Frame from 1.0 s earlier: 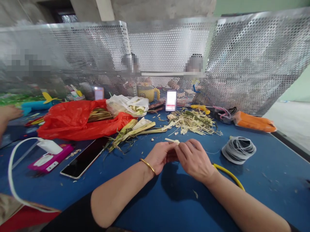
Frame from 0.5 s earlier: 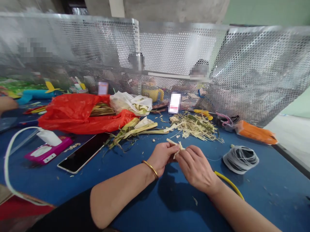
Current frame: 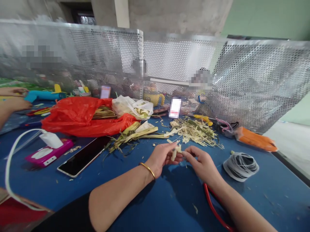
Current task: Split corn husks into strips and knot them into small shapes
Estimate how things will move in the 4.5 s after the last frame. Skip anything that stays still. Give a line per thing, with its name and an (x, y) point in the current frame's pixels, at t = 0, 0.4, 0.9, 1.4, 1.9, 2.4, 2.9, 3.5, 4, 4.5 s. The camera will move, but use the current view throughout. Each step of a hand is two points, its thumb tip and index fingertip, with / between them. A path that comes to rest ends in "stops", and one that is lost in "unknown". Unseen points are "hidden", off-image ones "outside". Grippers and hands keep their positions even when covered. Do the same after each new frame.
knotted pale corn husk strips: (176, 150) (178, 153) (181, 159) (181, 158) (181, 158) (181, 163) (186, 169) (179, 146) (179, 148) (176, 149)
left hand: (180, 143)/(181, 151) (182, 149)/(179, 151) (187, 152)/(181, 159) (188, 155)/(183, 160) (187, 153)/(181, 160) (190, 163)/(185, 167) (189, 169)/(184, 176) (183, 148)/(182, 147) (183, 151)/(179, 146) (181, 146)/(180, 148)
right hand: (184, 151)/(185, 158) (181, 155)/(188, 166) (183, 152)/(184, 156) (183, 153)/(186, 158) (186, 146)/(186, 153) (182, 152)/(186, 160) (184, 152)/(186, 158) (177, 156)/(180, 166) (176, 158)/(179, 172) (185, 152)/(184, 153)

